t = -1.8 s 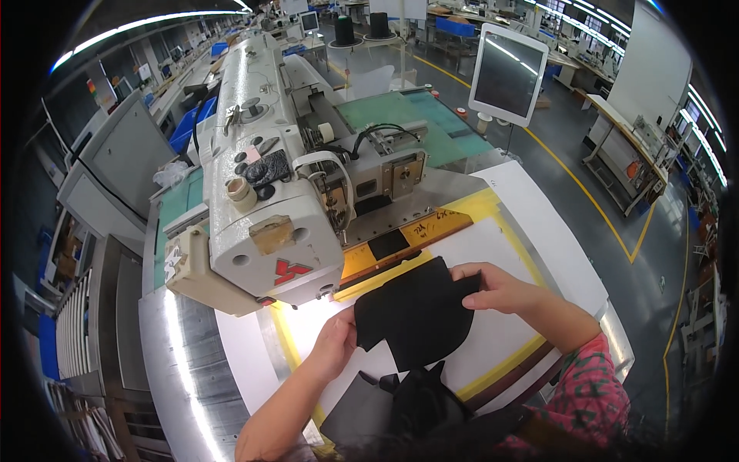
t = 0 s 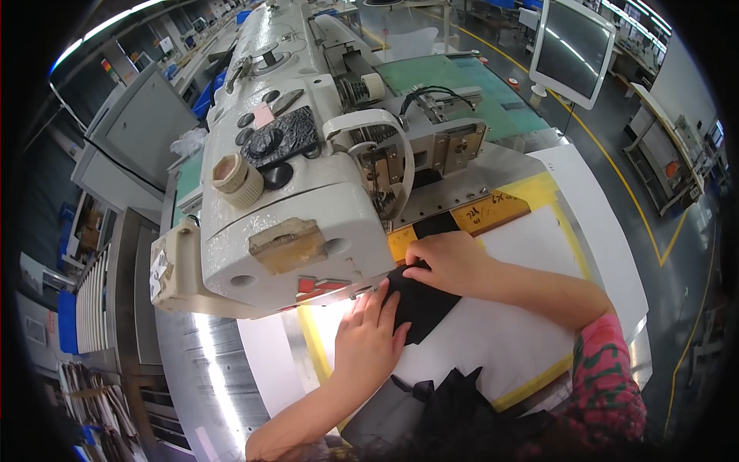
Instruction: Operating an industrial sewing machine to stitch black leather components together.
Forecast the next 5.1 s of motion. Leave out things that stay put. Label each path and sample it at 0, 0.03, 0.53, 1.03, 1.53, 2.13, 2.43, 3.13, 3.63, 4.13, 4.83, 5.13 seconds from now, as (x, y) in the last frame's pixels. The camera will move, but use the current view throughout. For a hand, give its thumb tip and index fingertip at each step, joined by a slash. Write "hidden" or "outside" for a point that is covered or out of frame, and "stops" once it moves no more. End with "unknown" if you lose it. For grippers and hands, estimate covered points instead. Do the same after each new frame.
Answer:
black leather panel with strap: (416, 303) (415, 303) (425, 295) (437, 305) (438, 307) (441, 306) (439, 306) (431, 309) stops
right hand: (407, 275)/(414, 262) (407, 275)/(415, 262) (466, 294)/(468, 262) (468, 263)/(483, 270) (452, 282)/(449, 253) (446, 256)/(447, 249) (447, 250)/(447, 246) (444, 295)/(428, 268) (447, 300)/(433, 268) (446, 295)/(431, 264) (461, 290)/(441, 262) (459, 292)/(442, 263)

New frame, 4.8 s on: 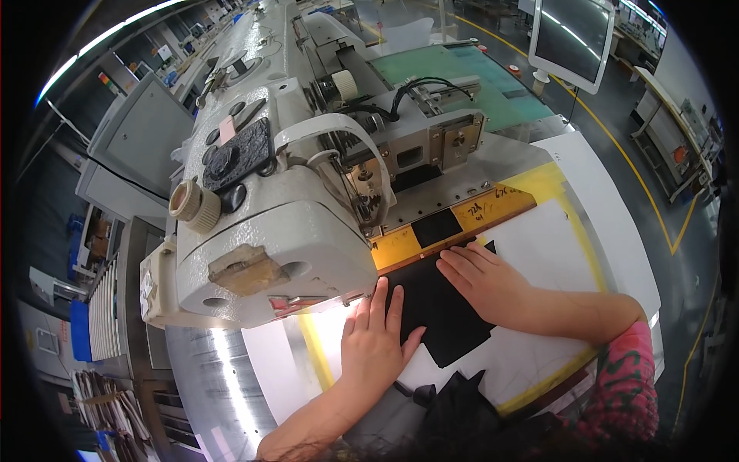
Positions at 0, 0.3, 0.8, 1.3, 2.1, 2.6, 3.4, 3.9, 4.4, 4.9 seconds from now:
left hand: (417, 329)/(397, 287) (418, 328)/(397, 287) (413, 331)/(395, 288) (412, 330)/(397, 287) (412, 330)/(391, 291) (408, 328)/(389, 293) (474, 294)/(475, 275) (478, 294)/(482, 274) (469, 296)/(466, 268) (462, 308)/(467, 271)
right hand: (464, 289)/(442, 261) (462, 291)/(444, 262) (459, 290)/(442, 262) (460, 290)/(441, 262) (455, 298)/(437, 266) (461, 297)/(445, 274) (485, 245)/(472, 254) (472, 254)/(463, 243) (457, 247)/(456, 239) (458, 246)/(459, 238)

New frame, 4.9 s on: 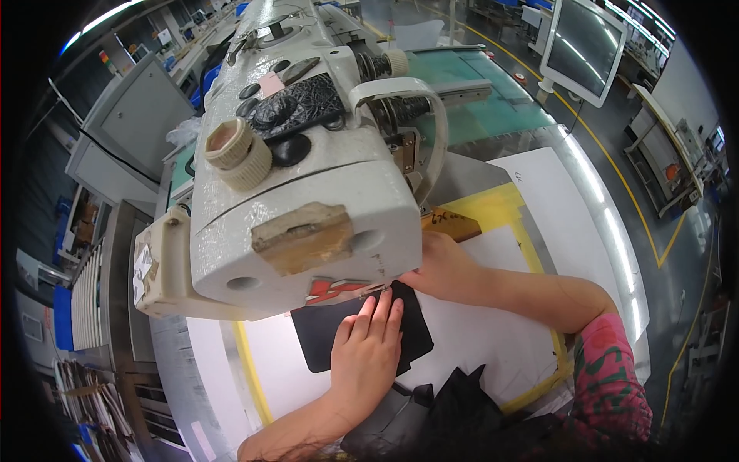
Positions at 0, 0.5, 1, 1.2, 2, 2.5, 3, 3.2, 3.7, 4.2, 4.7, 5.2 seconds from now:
left hand: (394, 334)/(399, 298) (413, 338)/(400, 299) (410, 370)/(415, 324) (407, 366)/(416, 335) (403, 325)/(396, 295) (401, 327)/(391, 291) (402, 329)/(394, 290) (405, 330)/(394, 290) (407, 330)/(395, 290) stops
right hand: (389, 273)/(392, 264) (393, 270)/(395, 261) (390, 273)/(392, 266) (390, 271)/(393, 266) (389, 272)/(391, 266) (402, 270)/(402, 262) (419, 304)/(408, 285) (418, 302)/(410, 285) (420, 305)/(410, 285) (420, 304)/(410, 285) stops

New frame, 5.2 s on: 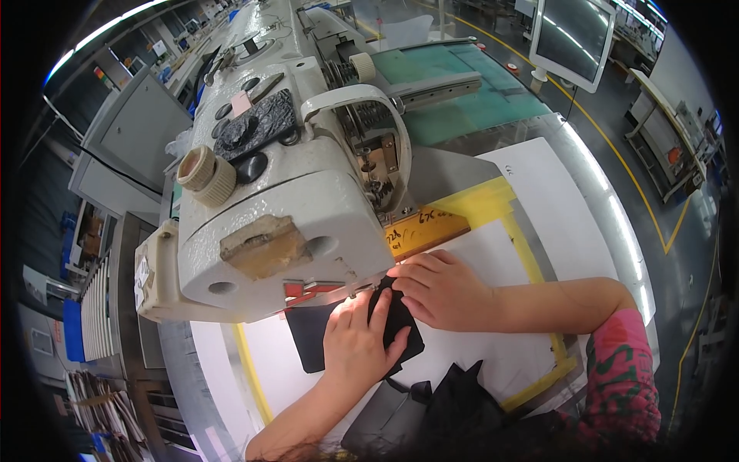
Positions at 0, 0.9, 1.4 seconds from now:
left hand: (403, 329)/(386, 291) (401, 326)/(386, 290) (415, 431)/(423, 409)
right hand: (408, 300)/(397, 282) (407, 297)/(405, 288) (397, 367)/(371, 346)

